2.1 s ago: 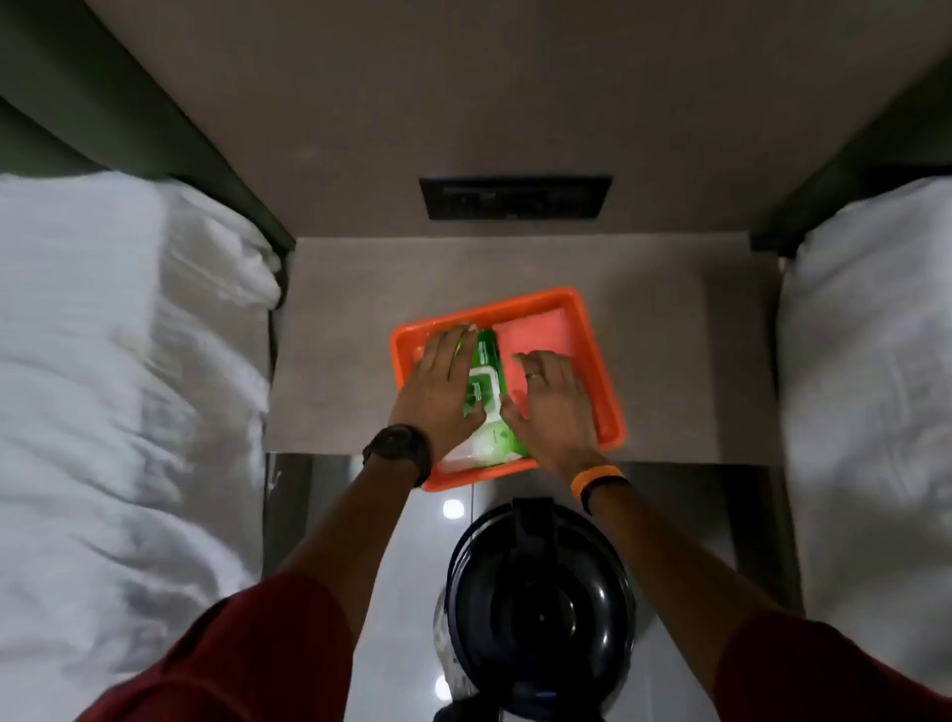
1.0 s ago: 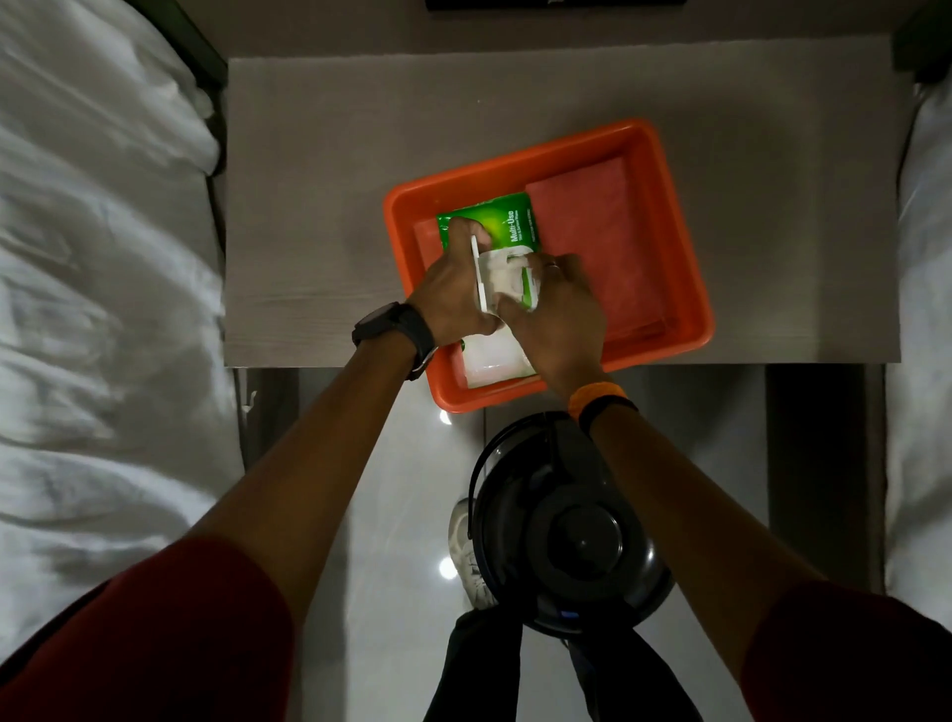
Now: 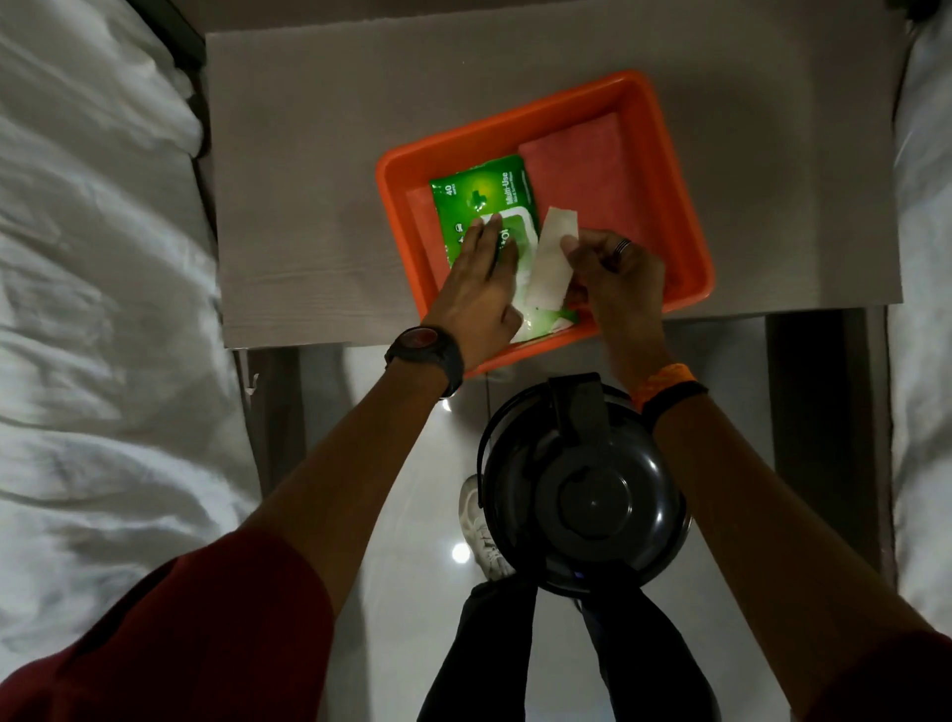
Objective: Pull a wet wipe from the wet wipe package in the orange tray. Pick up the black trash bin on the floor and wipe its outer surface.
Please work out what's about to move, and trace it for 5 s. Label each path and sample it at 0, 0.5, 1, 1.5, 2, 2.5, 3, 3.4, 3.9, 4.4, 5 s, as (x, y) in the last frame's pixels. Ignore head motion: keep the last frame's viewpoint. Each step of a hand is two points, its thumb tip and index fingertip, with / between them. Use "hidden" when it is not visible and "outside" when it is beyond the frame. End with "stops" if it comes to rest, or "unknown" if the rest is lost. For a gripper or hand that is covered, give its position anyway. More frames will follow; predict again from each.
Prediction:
green wet wipe package: (501, 250) (500, 285) (500, 285) (500, 285) (500, 285) (500, 285) (500, 285) (500, 285) (500, 285) hidden hidden
white wet wipe: (552, 260) (661, 464) (699, 541) (733, 498) (682, 509) (671, 463) (640, 453) (660, 434) (684, 486) (700, 487) hidden
black pedal trash bin: (583, 488) (583, 488) (583, 488) (586, 484) (598, 514) (600, 508) (601, 514) (607, 521) (616, 534) (611, 531) (586, 507)
left hand: (509, 310)/(504, 238) (647, 448)/(666, 443) (684, 522)/(664, 508) (667, 469)/(670, 416) (600, 554)/(606, 536) (593, 526)/(591, 506) (599, 537)/(603, 520) (615, 545)/(611, 525) (620, 535)/(620, 520) (609, 481)/(609, 475) (688, 518)/(688, 500)
right hand: (573, 248)/(569, 246) (667, 454)/(670, 440) (726, 526)/(723, 521) (734, 492)/(739, 489) (673, 526)/(675, 490) (673, 480)/(676, 446) (646, 465)/(625, 439) (657, 443)/(642, 419) (689, 492)/(688, 461) (699, 497)/(699, 465) (683, 469)/(658, 458)

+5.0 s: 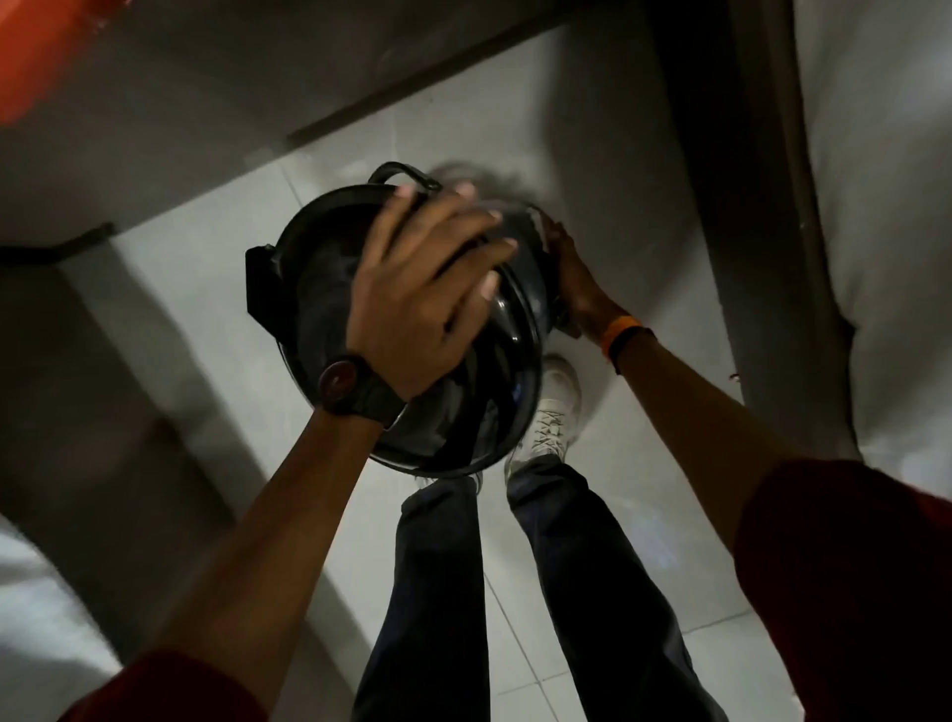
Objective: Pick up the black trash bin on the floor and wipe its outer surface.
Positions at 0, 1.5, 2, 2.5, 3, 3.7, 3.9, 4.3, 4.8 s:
white wet wipe: hidden (518, 253) (519, 221) (538, 239) (524, 225) (527, 286) (471, 311) (523, 295) (523, 260)
black pedal trash bin: (416, 325) (448, 327) (414, 312) (432, 318) (423, 331) (405, 373) (396, 362) (399, 353) (415, 329)
left hand: (493, 271)/(501, 249) (400, 161)/(365, 212) (499, 210)/(453, 253) (369, 181)/(343, 229) (401, 284)/(376, 341) (396, 210)/(370, 289) (409, 164)/(379, 246) (422, 105)/(379, 190) (375, 25)/(342, 97)
right hand: (543, 233)/(522, 236) (527, 276)/(508, 228) (528, 234)/(524, 197) (539, 253)/(544, 219) (527, 233)/(545, 202) (523, 293)/(535, 264) (468, 332)/(461, 275) (509, 319)/(518, 275) (531, 269)/(528, 243)

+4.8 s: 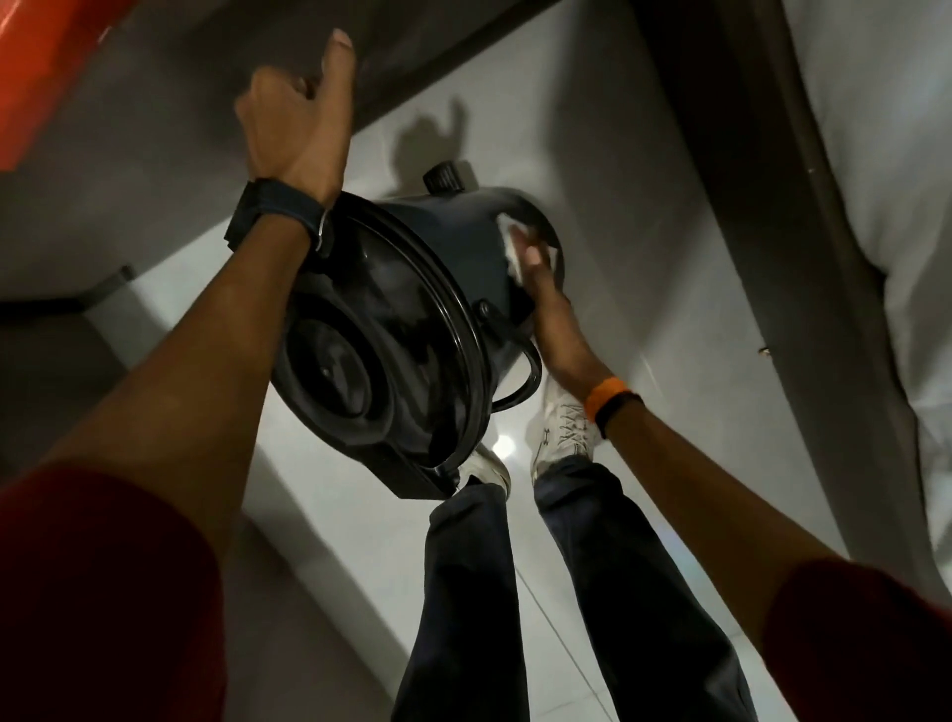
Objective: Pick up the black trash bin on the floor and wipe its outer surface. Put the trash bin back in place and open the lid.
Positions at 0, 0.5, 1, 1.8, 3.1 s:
white wet wipe: (519, 249) (555, 239) (555, 280) (555, 360) (480, 370)
black pedal trash bin: (416, 330) (422, 327) (453, 320) (387, 269) (382, 296)
left hand: (339, 30)/(314, 104) (460, 6)/(429, 99) (582, 193)/(561, 187) (398, 227)/(333, 115) (133, 407)/(161, 380)
right hand: (526, 256)/(522, 232) (566, 239)/(545, 245) (579, 288)/(570, 281) (582, 331)/(572, 348) (491, 377)/(504, 352)

